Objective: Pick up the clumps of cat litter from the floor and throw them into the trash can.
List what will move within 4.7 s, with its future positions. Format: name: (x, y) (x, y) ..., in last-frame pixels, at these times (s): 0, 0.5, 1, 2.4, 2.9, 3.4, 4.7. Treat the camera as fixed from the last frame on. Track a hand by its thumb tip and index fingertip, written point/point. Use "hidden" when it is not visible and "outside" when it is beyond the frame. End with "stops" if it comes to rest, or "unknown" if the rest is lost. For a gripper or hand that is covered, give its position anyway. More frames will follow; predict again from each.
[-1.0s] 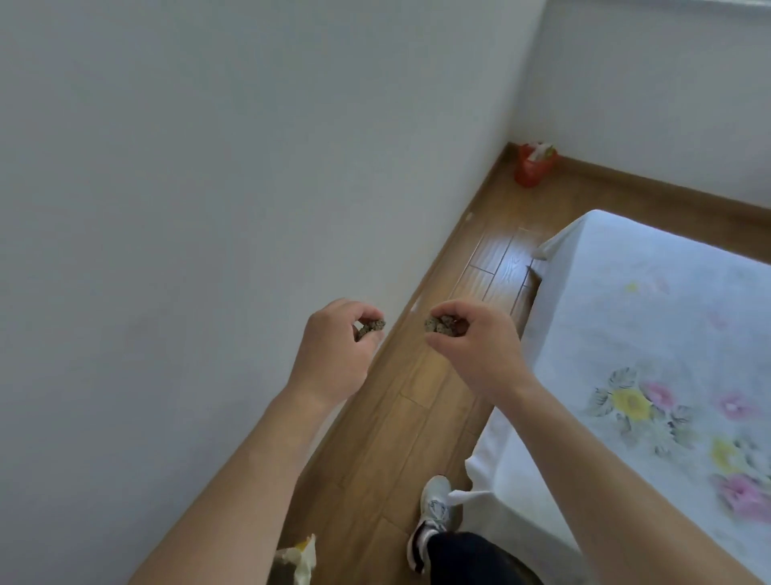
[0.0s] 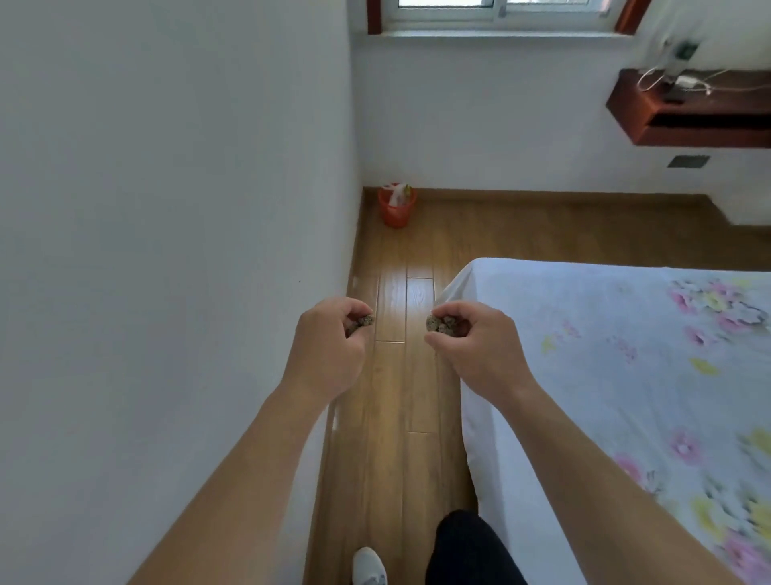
handful of grey cat litter clumps: (359, 323) (419, 198) (411, 134) (402, 55) (400, 51) (401, 80) hidden
handful of grey cat litter clumps: (445, 324) (487, 200) (467, 133) (432, 47) (426, 42) (421, 73) hidden
left hand: (367, 325)/(373, 314) (426, 201)/(431, 194) (417, 135)/(421, 130) (405, 55)/(406, 52) (402, 54)/(404, 48) (404, 84)/(404, 75) (399, 186)/(391, 184)
right hand: (430, 333)/(428, 315) (474, 204)/(476, 193) (457, 136)/(458, 129) (427, 49)/(426, 46) (421, 46)/(420, 42) (418, 76)/(416, 74) (401, 185)/(398, 182)

